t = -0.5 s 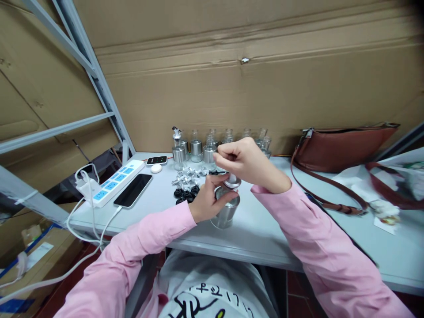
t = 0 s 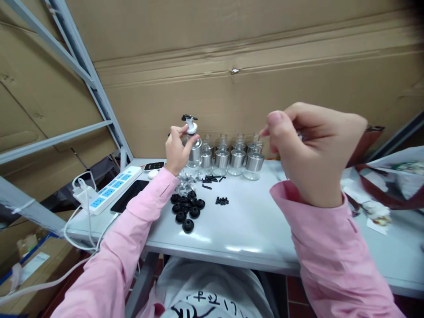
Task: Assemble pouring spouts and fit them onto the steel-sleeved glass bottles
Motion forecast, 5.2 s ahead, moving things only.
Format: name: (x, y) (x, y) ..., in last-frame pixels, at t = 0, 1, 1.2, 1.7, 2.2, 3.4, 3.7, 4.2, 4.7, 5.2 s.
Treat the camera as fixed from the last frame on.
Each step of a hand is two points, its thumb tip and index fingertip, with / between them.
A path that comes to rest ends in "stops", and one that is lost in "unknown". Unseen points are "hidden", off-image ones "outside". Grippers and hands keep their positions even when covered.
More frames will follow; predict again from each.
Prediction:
steel-sleeved glass bottle with spout: (193, 150) (192, 157) (191, 157) (188, 161) stops
left hand: (198, 137)/(187, 130) (191, 147)/(186, 141) (188, 153)/(183, 142) (200, 175)/(203, 177) (203, 179)/(203, 177) (214, 198)/(213, 188) (214, 198)/(213, 185) (214, 198)/(215, 187) (212, 193)/(212, 183) (211, 193)/(212, 183)
right hand: (270, 116)/(269, 146) (226, 137)/(241, 157) (216, 147)/(230, 162) (217, 174)/(230, 184) (221, 175)/(231, 185) (214, 179)/(210, 181) (214, 181)/(211, 180) (217, 188)/(217, 189) (220, 195)/(223, 199) (224, 198)/(220, 200)

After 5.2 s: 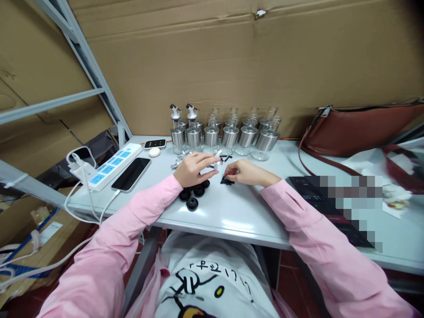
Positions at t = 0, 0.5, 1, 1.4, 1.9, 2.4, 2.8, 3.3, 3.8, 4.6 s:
silver spout body: (217, 161) (219, 163) (219, 163) (219, 164) (220, 166) (220, 167) (221, 167) (223, 168) stops
small black spout cap: (225, 178) (225, 172) (223, 163) (223, 157) (225, 154) (224, 154) (227, 155) (229, 157) (231, 162) (231, 160)
left hand: (217, 172)/(220, 161) (218, 172)/(220, 161) (219, 174)/(221, 162) (221, 177)/(220, 166) (219, 175)/(221, 165) (219, 176)/(221, 166) (219, 176)/(222, 166) (220, 177)/(224, 167) (224, 187)/(229, 173) (224, 186)/(228, 172)
right hand: (230, 177)/(225, 180) (229, 174)/(224, 174) (224, 165)/(222, 169) (222, 156)/(222, 162) (228, 151)/(222, 154) (227, 154)/(223, 153) (226, 156)/(222, 161) (228, 156)/(222, 160) (229, 161)/(222, 163) (231, 162)/(221, 163)

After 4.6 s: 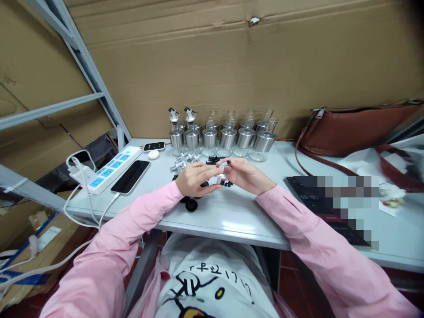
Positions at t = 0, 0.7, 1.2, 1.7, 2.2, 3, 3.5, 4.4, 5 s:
silver spout body: (222, 172) (227, 165) (227, 165) (225, 165) (227, 165) (223, 160) (222, 160) (214, 160) (215, 162)
small black spout cap: (229, 162) (231, 153) (231, 153) (227, 156) (230, 155) hidden hidden hidden hidden
round black stopper: hidden (195, 177) (198, 179) (211, 168) (215, 164) (217, 164) (217, 165) (211, 168) (212, 169)
left hand: (222, 187)/(226, 173) (193, 166)/(197, 166) (204, 184)/(202, 181) (208, 171)/(209, 167) (210, 169)/(214, 164) (211, 171)/(217, 169) (211, 173)/(214, 168) stops
right hand: (228, 163)/(219, 165) (227, 157)/(222, 162) (228, 156)/(223, 161) (223, 159)/(220, 163) (226, 158)/(220, 161) (227, 152)/(226, 156) (223, 156)/(222, 159) (217, 176)/(217, 165) (219, 176)/(219, 168)

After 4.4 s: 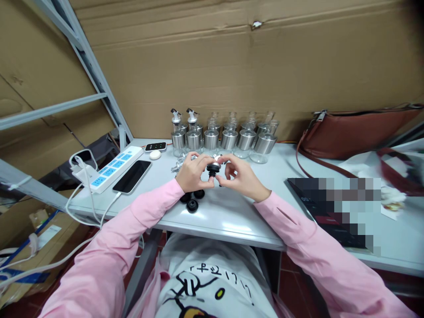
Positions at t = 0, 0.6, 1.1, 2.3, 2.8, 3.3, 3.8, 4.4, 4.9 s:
silver spout body: (215, 161) (216, 163) (217, 164) (217, 162) (217, 163) (216, 168) stops
left hand: (210, 176)/(215, 164) (212, 176)/(215, 166) (210, 176)/(216, 167) (211, 174)/(216, 163) (212, 177)/(211, 172) (211, 179)/(210, 173) (211, 181)/(206, 179) stops
right hand: (218, 177)/(218, 166) (220, 177)/(220, 169) (219, 177)/(221, 170) (220, 176)/(218, 164) (221, 178)/(220, 167) (220, 179)/(212, 167) (220, 182)/(211, 171) (220, 182)/(214, 173) (220, 181)/(215, 174)

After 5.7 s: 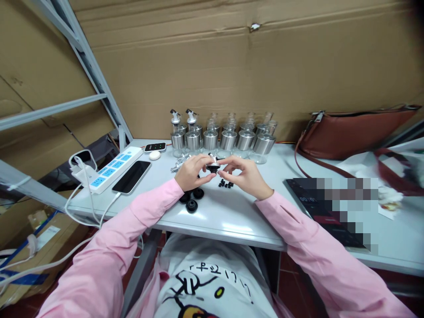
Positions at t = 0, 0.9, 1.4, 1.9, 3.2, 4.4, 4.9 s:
silver spout body: (214, 162) (210, 161) (215, 166) (216, 168) stops
round black stopper: (213, 168) (210, 170) (211, 174) stops
black spout lever: hidden (219, 172) (232, 172) (231, 173) (222, 166) stops
left hand: (214, 173)/(215, 163) (210, 172)/(215, 164) (211, 175)/(217, 172) (218, 178)/(219, 174) (221, 182)/(222, 167) (218, 176)/(219, 169) (215, 176)/(217, 171)
right hand: (219, 172)/(218, 166) (225, 172)/(221, 171) (237, 169)/(233, 168) (238, 173)/(236, 175) (224, 170)/(229, 168) stops

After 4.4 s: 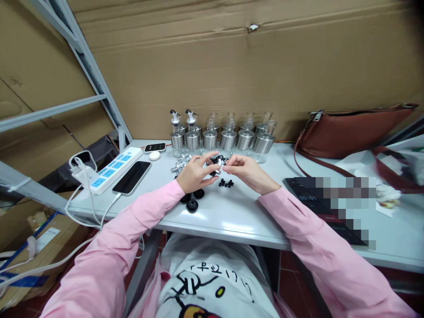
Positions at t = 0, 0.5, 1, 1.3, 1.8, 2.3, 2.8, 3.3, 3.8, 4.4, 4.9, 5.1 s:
silver spout body: (217, 169) (217, 170) (214, 175) (214, 176) (214, 176) (214, 177) (214, 173) (212, 172) (212, 173) (211, 183) (230, 191) (230, 191)
round black stopper: (213, 173) (212, 175) (208, 179) (209, 181) (209, 180) (209, 180) (208, 177) (206, 177) (207, 177) (217, 186) (227, 195) (227, 195)
black spout lever: (221, 163) (221, 164) (218, 167) (219, 168) (218, 168) (218, 166) (220, 164) (219, 163) (219, 164) (217, 164) (226, 157) (227, 157)
left hand: (218, 176)/(219, 169) (215, 176)/(217, 171) (213, 180)/(213, 174) (215, 182)/(214, 176) (214, 182)/(213, 174) (212, 182)/(213, 176) (212, 178)/(213, 176) (210, 180)/(213, 178) (211, 180)/(214, 178) (213, 176)/(215, 167) (219, 195)/(225, 182) (220, 199)/(225, 192)
right hand: (222, 169)/(228, 168) (222, 169)/(227, 169) (222, 173)/(217, 171) (222, 173)/(217, 172) (221, 172)/(217, 170) (222, 174)/(218, 172) (222, 170)/(217, 169) (222, 168)/(223, 165) (221, 170)/(222, 166) (221, 171)/(222, 167) (227, 162)/(230, 157) (228, 160)/(231, 155)

